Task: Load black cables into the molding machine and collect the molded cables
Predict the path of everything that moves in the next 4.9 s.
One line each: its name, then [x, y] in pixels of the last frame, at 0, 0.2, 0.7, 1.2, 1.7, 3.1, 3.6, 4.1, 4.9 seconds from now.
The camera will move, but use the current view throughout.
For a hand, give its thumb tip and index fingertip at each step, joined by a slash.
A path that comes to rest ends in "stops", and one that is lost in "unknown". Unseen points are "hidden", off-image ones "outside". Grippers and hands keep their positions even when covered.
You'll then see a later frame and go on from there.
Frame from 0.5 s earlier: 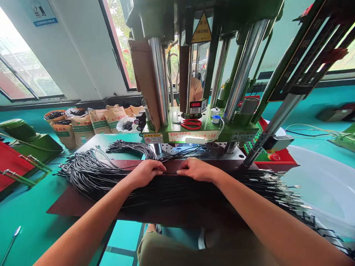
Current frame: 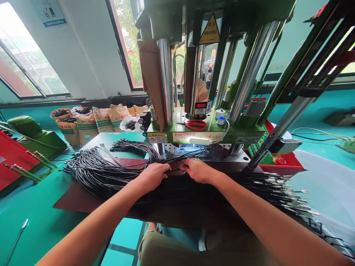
bunch of black cables with metal plugs: [175, 172] [175, 172] [175, 172] [178, 173] [177, 172] [202, 163] [208, 170] [255, 219] [229, 222]
left hand: [166, 176]/[170, 173] [167, 175]/[170, 174] [166, 174]/[172, 171] [168, 176]/[170, 177] [167, 175]/[169, 176] [166, 169]/[169, 167] [171, 173]/[174, 170] [280, 230]/[281, 237] [233, 198]/[233, 195]
right hand: [182, 168]/[179, 172] [181, 168]/[181, 174] [183, 173]/[177, 171] [186, 177]/[184, 175] [185, 174]/[184, 173] [255, 168]/[249, 170] [277, 171]/[269, 173] [263, 203]/[243, 187] [229, 190]/[224, 183]

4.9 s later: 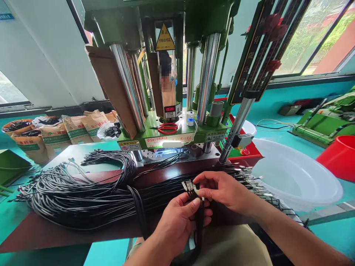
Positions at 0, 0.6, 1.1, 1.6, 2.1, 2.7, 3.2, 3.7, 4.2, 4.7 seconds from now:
bunch of black cables with metal plugs: [198, 225] [199, 227] [198, 230] [189, 236] [195, 235] [190, 248] [191, 249] [191, 251] [194, 246] [196, 246]
metal connector holder bar: hidden hidden hidden [180, 158] [208, 167] [204, 182] [199, 182] [196, 186] [203, 188] [200, 186]
left hand: [201, 200]/[202, 196] [205, 206]/[202, 198] [206, 208]/[202, 201] [199, 214]/[192, 202] [203, 215]/[201, 206] [209, 203]/[204, 208] [211, 204]/[208, 215] [213, 204]/[207, 216] [208, 206]/[204, 205] [211, 203]/[205, 217]
right hand: [197, 192]/[194, 186] [196, 189]/[190, 182] [189, 192]/[181, 191] [176, 165]/[179, 163] [219, 174]/[209, 168] [215, 187]/[204, 181] [210, 189]/[199, 182] [207, 194]/[198, 185] [214, 194]/[204, 186] [213, 195]/[201, 188]

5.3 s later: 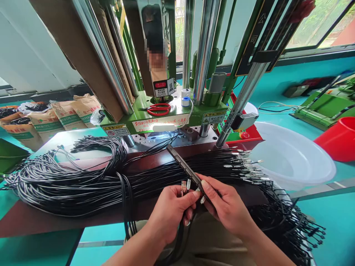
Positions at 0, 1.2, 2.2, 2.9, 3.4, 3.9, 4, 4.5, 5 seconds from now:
bunch of black cables with metal plugs: [182, 236] [182, 236] [184, 237] [182, 231] [181, 232] [180, 230] [180, 230] [179, 232] [176, 230]
metal connector holder bar: [190, 174] [191, 179] [195, 183] stops
left hand: [201, 191]/[195, 204] [198, 190]/[194, 197] [191, 188]/[188, 195] [181, 186]/[179, 192] [185, 189]/[183, 188] [186, 182]/[186, 186] [186, 181]/[186, 187] [187, 181]/[186, 186] [164, 171]/[168, 171]
right hand: [202, 184]/[192, 175] [204, 186]/[193, 179] [208, 189]/[197, 181] stops

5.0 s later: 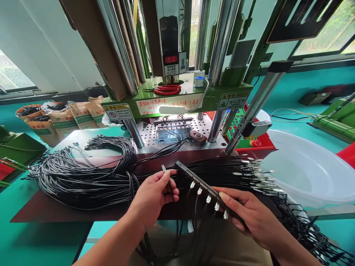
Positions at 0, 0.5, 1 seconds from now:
bunch of black cables with metal plugs: [183, 233] [181, 233] [177, 228]
left hand: [173, 173]/[176, 174] [188, 183]/[184, 191] [182, 174]/[179, 181]

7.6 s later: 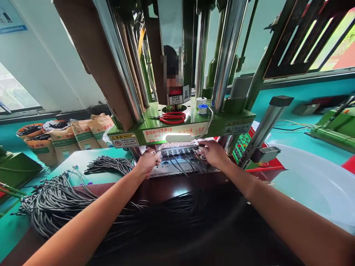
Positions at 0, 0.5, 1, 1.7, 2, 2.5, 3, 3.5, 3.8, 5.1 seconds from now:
bunch of black cables with metal plugs: [191, 168] [188, 170] [185, 172] [183, 180] [183, 180] [183, 179] [182, 184] [185, 181] stops

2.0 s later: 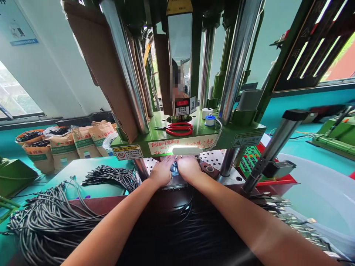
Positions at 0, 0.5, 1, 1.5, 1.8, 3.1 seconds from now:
left hand: [168, 170]/[177, 158] [179, 163]/[183, 158] [177, 164]/[183, 159] [193, 164]/[194, 158] [188, 163]/[190, 160] [182, 161]/[180, 155]
right hand: [177, 166]/[179, 162] [188, 161]/[186, 160] [178, 167]/[180, 163] [198, 160]/[196, 159] [194, 160]/[191, 160] [183, 162]/[183, 155]

